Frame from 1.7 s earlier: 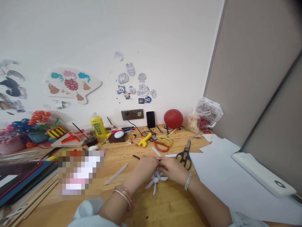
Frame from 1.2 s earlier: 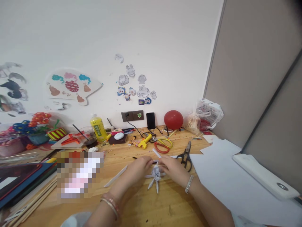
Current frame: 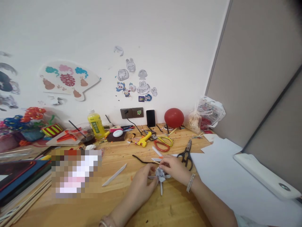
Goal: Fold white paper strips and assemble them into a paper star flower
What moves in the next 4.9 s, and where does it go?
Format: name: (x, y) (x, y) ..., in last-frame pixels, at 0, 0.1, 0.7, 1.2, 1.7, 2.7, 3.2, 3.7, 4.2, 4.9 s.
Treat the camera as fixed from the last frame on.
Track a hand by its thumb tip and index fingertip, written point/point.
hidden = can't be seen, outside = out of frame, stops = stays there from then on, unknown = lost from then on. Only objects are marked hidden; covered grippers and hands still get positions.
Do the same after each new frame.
white folded paper star flower: (160, 175) (161, 176) (159, 176) (159, 177) (159, 177) (159, 177) (160, 179) (156, 167) (159, 169) (156, 167)
left hand: (157, 176)/(158, 172) (158, 172)/(156, 176) (154, 170)/(155, 176) (156, 170)/(156, 175) (161, 187)/(163, 172) (162, 186)/(164, 174) (161, 193)/(161, 172) (150, 172)/(151, 169) (151, 174)/(155, 168) (152, 167)/(150, 161)
right hand: (160, 166)/(160, 169) (160, 166)/(161, 170) (160, 167)/(161, 173) (160, 167)/(160, 172) (164, 178)/(159, 179) (163, 178)/(159, 169) (165, 171)/(161, 165) (165, 164)/(163, 163) (167, 161)/(163, 159) (166, 162)/(164, 160)

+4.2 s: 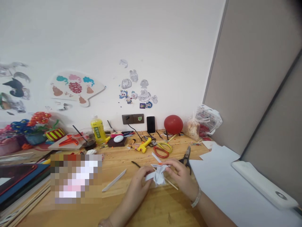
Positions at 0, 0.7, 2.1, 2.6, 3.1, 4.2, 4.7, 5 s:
white folded paper star flower: (159, 175) (156, 173) (153, 173) (154, 170) (155, 171) (157, 171) stops
left hand: (150, 180)/(155, 174) (151, 172)/(149, 167) (153, 170)/(150, 164) (154, 174)/(152, 162) (154, 178)/(155, 168) (152, 180)/(158, 177) stops
right hand: (166, 167)/(163, 165) (165, 168)/(164, 166) (158, 173)/(156, 176) (156, 175)/(158, 178) (156, 173)/(157, 175) (159, 171)/(159, 176) stops

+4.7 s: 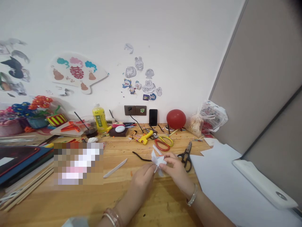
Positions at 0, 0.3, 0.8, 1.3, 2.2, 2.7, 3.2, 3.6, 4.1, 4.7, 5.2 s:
left hand: (153, 172)/(159, 168) (152, 172)/(159, 169) (154, 162)/(153, 165) (162, 168)/(160, 168) (161, 168)/(159, 180) (159, 168)/(157, 179) (159, 168)/(157, 179) (160, 167)/(157, 176) (159, 167)/(156, 173) (159, 167)/(158, 174) (159, 168)/(158, 175)

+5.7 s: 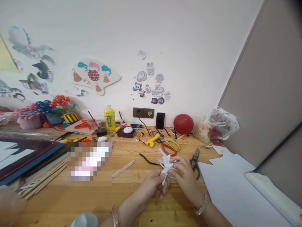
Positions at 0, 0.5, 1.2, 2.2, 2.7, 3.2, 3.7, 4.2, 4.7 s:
white folded paper star flower: (167, 168) (166, 167) (165, 168) (161, 166) (160, 169) (164, 166) stops
left hand: (167, 172)/(166, 180) (168, 173)/(167, 178) (165, 170)/(163, 176) (159, 164)/(162, 176) (157, 163)/(161, 180) (162, 165)/(162, 177) unknown
right hand: (170, 168)/(169, 172) (168, 171)/(166, 171) (169, 171)/(169, 168) (167, 173)/(164, 166) (165, 174)/(164, 173) (167, 171)/(165, 171) (166, 170)/(165, 169) (166, 170)/(166, 173) (167, 170)/(168, 173)

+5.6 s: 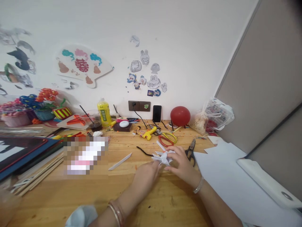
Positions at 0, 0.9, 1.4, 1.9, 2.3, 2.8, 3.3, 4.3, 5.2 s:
white folded paper star flower: (164, 159) (162, 171) (161, 173) (161, 173) (160, 172) (160, 173) (160, 168) (162, 166) (160, 170)
left hand: (159, 167)/(160, 169) (164, 179)/(167, 166) (162, 177)/(165, 176) (163, 176)/(166, 174) (162, 179)/(165, 167) (160, 180)/(163, 171) (159, 164)/(161, 159) (159, 163)/(159, 160) (161, 164)/(160, 163)
right hand: (165, 166)/(165, 162) (167, 181)/(166, 169) (164, 182)/(165, 172) (163, 181)/(165, 172) (163, 181)/(164, 172) (164, 182)/(165, 172) (166, 169)/(164, 165) (165, 162)/(165, 156) (161, 165)/(159, 161)

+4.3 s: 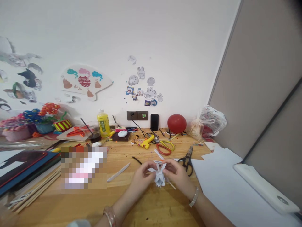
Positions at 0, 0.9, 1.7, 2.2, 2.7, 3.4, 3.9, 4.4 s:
white folded paper star flower: (159, 175) (158, 179) (159, 177) (160, 178) (162, 181) (161, 181) (162, 179) (162, 178)
left hand: (157, 172)/(157, 169) (159, 173)/(158, 172) (158, 173)/(158, 171) (161, 174)/(158, 176) (159, 175)/(162, 177) stops
right hand: (162, 171)/(162, 164) (159, 174)/(156, 170) (162, 171)/(161, 171) (162, 174)/(163, 175) stops

